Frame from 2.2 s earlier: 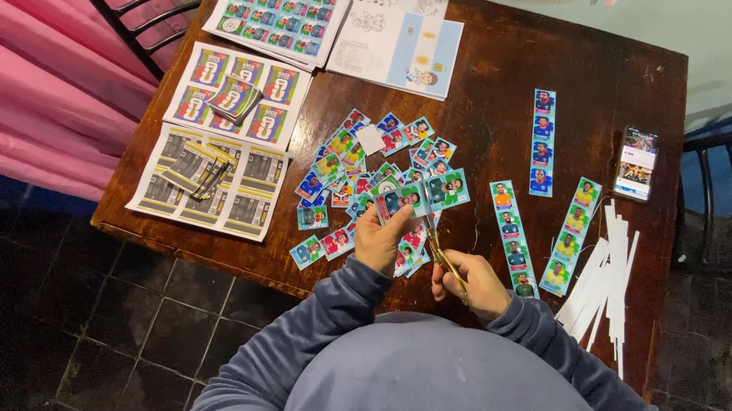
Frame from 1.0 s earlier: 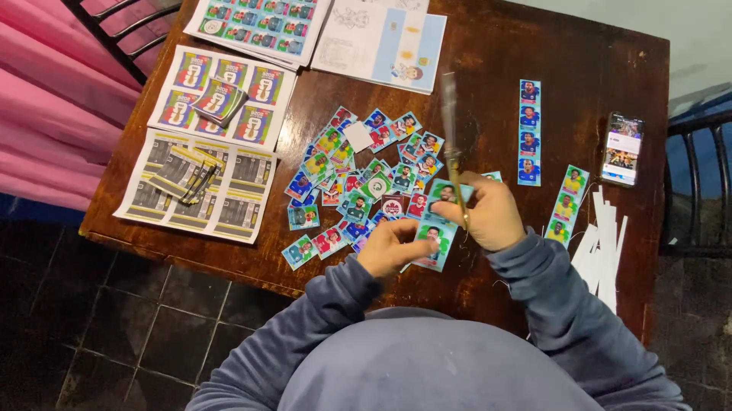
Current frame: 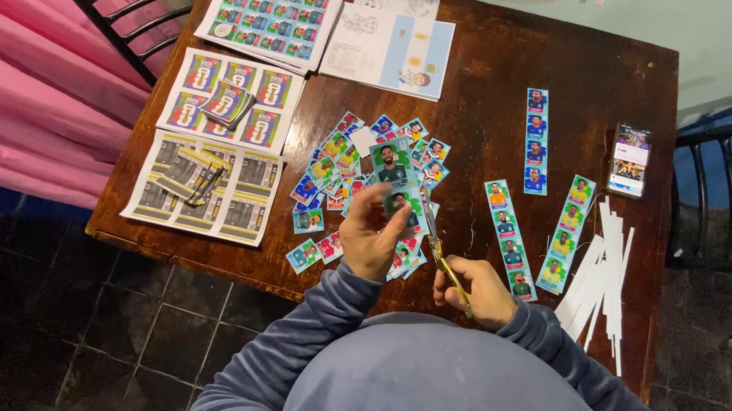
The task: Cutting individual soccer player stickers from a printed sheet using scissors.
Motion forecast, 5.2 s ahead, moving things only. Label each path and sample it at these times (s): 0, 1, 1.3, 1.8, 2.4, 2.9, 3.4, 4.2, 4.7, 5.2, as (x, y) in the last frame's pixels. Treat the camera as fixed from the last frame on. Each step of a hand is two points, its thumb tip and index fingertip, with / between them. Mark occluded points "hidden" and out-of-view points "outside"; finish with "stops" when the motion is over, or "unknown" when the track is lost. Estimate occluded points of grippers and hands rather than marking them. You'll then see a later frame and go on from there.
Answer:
gold-handled scissors: (436, 245) (434, 245) (434, 243) (435, 244) (444, 253) (450, 257) (450, 257) (637, 226) (661, 277) (472, 218)
short green player sticker strip: (400, 188) (398, 192) (398, 192) (398, 191) (414, 202) (422, 209) (421, 209) (417, 213) (426, 226) (386, 205)
left hand: (405, 213)/(388, 190) (410, 218)/(400, 201) (409, 217)/(399, 201) (409, 218)/(400, 200) (423, 229)/(415, 210) (430, 235)/(420, 200) (431, 237)/(421, 200) (425, 238)/(412, 195) (409, 239)/(409, 225) (374, 222)/(373, 221)
right hand: (449, 296)/(441, 287) (443, 293)/(444, 293) (441, 290)/(443, 291) (436, 287)/(442, 291) (441, 284)/(445, 287) (447, 284)/(448, 286) (443, 281)/(447, 285) (644, 241)/(596, 243) (655, 294)/(633, 305) (470, 261)/(471, 258)

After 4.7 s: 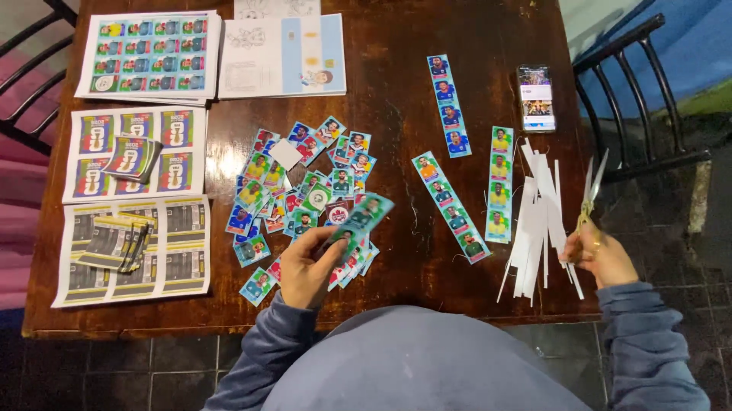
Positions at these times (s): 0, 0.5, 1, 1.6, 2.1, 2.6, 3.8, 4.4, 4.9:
gold-handled scissors: (587, 208) (400, 206) (351, 252) (352, 254) (353, 255) (351, 254) (357, 251) (354, 260) (354, 259)
short green player sticker strip: (357, 226) (312, 218) (308, 223) (313, 228) (315, 227) (313, 228) (301, 243) stops
single green player sticker: hidden hidden hidden hidden hidden (352, 204) (339, 185) stops
left hand: (343, 244)/(341, 230) (303, 238)/(304, 237) (297, 236)/(299, 235) (304, 238)/(304, 239) stops
right hand: (586, 226)/(572, 240) (408, 247)/(410, 244) (367, 285)/(375, 285) (368, 288)/(378, 289) (372, 292)/(381, 290) (371, 290)/(381, 291) (373, 283)/(382, 288) (372, 296)/(383, 294) (371, 298)/(385, 292)

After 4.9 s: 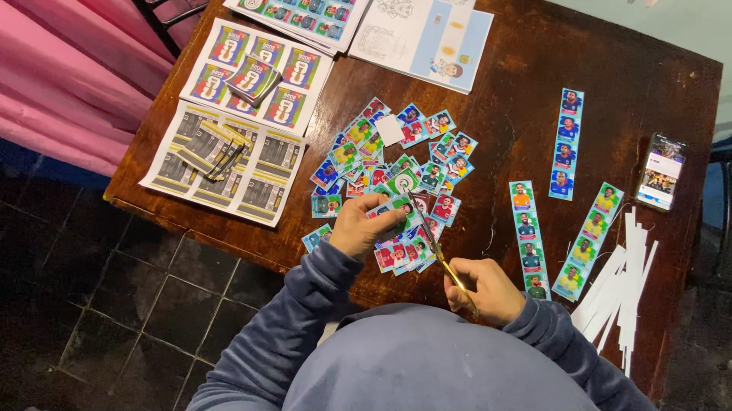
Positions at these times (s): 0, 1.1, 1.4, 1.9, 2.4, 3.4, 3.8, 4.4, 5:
gold-handled scissors: (438, 250) (437, 249) (467, 253) (620, 329) (636, 314) (575, 205) (626, 190) (521, 207) (474, 227)
short green player sticker strip: (391, 217) (391, 216) (432, 214) (628, 273) (471, 199) (336, 198) (363, 203) (412, 213) (439, 198)
sticker strip with orange and dark jerseys: (528, 241) (528, 241) (528, 241) (528, 241) (528, 241) (542, 216) (566, 181) (482, 213) (482, 213)
left hand: (402, 211)/(399, 216) (401, 211)/(400, 213) (443, 212)/(437, 217) (609, 265)/(600, 264) (454, 200)/(451, 198) (338, 174)/(328, 174) (378, 213)/(367, 205) (408, 218)/(404, 210) (436, 199)/(436, 198)
right hand: (449, 294)/(454, 293) (446, 293)/(457, 294) (467, 302)/(478, 303) (590, 358)/(594, 367) (608, 331)/(598, 333) (547, 212)/(565, 209) (563, 199)/(585, 208) (491, 221)/(509, 215) (464, 261)/(468, 258)

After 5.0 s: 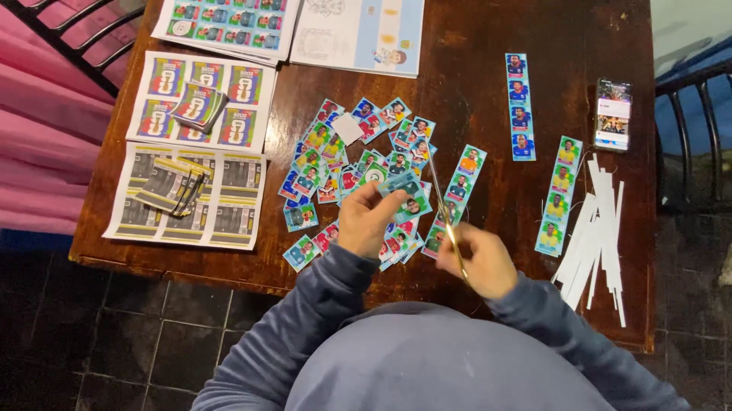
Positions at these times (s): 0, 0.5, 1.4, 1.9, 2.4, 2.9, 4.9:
gold-handled scissors: (446, 217) (444, 234) (445, 238) (508, 252) (579, 280) (499, 214) hidden
short green player sticker strip: (405, 195) (411, 200) (415, 203) (495, 213) (546, 231) (351, 189) hidden
sticker strip with orange and dark jerseys: (455, 201) (455, 201) (455, 201) (455, 201) (455, 201) (455, 201) (399, 138)
left hand: (402, 196)/(402, 195) (408, 198)/(403, 199) (413, 202)/(404, 208) (494, 210)/(488, 214) (546, 227)/(542, 228) (358, 193)/(345, 181) (450, 166)/(455, 159)
right hand: (442, 252)/(446, 249) (446, 284)/(451, 276) (450, 286)/(457, 284) (491, 299)/(504, 301) (551, 308)/(551, 311) (484, 244)/(508, 240) unknown

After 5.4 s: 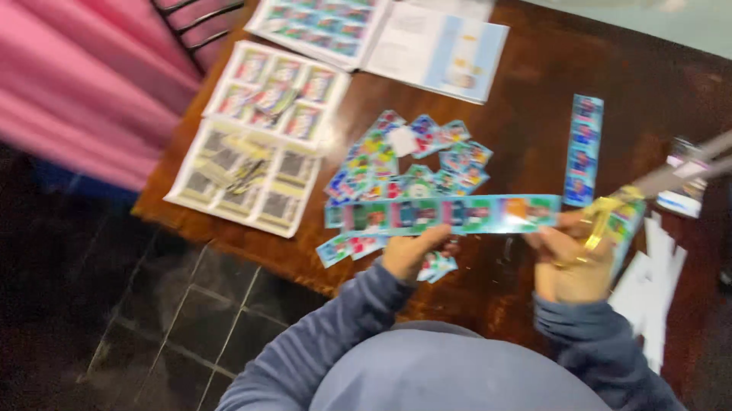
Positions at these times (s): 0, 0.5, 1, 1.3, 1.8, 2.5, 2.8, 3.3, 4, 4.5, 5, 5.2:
gold-handled scissors: (623, 199) (544, 219) (461, 251) stops
sticker strip with orange and dark jerseys: (448, 215) (420, 210) (390, 212) (397, 214) (402, 218) (405, 218) (404, 219) (402, 220) (384, 225) stops
single orange-jersey player sticker: hidden hidden hidden hidden hidden hidden hidden (477, 201) (476, 203) (458, 190) stops
left hand: (444, 229)/(447, 221) (446, 218)/(447, 207) (414, 211)/(414, 202) (422, 216)/(429, 214) (431, 221)/(433, 215) (432, 223)/(437, 221) (431, 223)/(436, 219) (429, 222)/(434, 214) (428, 223)/(436, 224) (427, 222)/(430, 214) stops
right hand: (546, 231)/(569, 219) (520, 260)/(524, 251) (460, 294)/(463, 287) (460, 283)/(459, 285) (465, 286)/(460, 287) (463, 285)/(460, 287) (462, 285)/(461, 289) (462, 286)/(461, 291) (461, 287)/(461, 291) (457, 288)/(460, 293) (459, 291)/(460, 294) (461, 292)/(461, 294)

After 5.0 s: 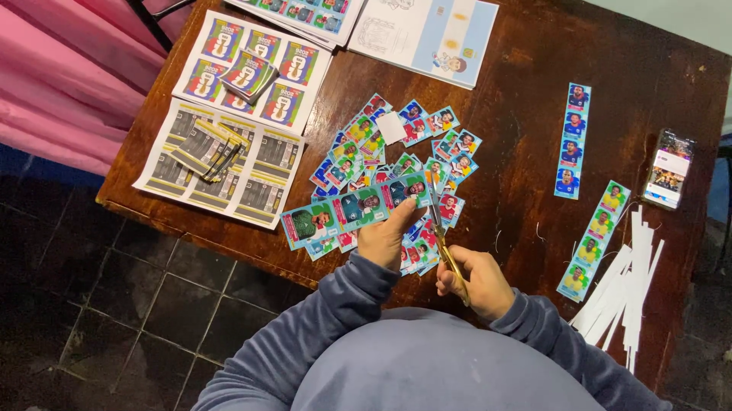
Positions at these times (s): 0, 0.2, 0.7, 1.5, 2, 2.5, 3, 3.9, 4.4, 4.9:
gold-handled scissors: (440, 234) (440, 234) (442, 234) (461, 240) (466, 241) (468, 241) (543, 262) (536, 185) (463, 239) (449, 228)
sticker strip with orange and dark jerseys: (357, 210) (357, 210) (357, 209) (380, 204) (384, 206) (387, 208) (482, 205) (435, 209) (391, 174) (415, 185)
left hand: (408, 204)/(409, 194) (408, 204)/(412, 197) (409, 203)/(413, 196) (433, 205)/(437, 196) (439, 207)/(441, 194) (444, 208)/(445, 195) (536, 224)/(547, 215) (438, 223)/(444, 212) (397, 185)/(396, 175) (419, 199)/(426, 197)
right hand: (443, 276)/(443, 278) (444, 277)/(444, 278) (444, 277)/(444, 277) (459, 280)/(462, 283) (465, 282)/(464, 282) (463, 284)/(469, 287) (514, 299)/(523, 305) (504, 222)/(511, 219) (461, 288)/(465, 279) (458, 271)/(452, 268)

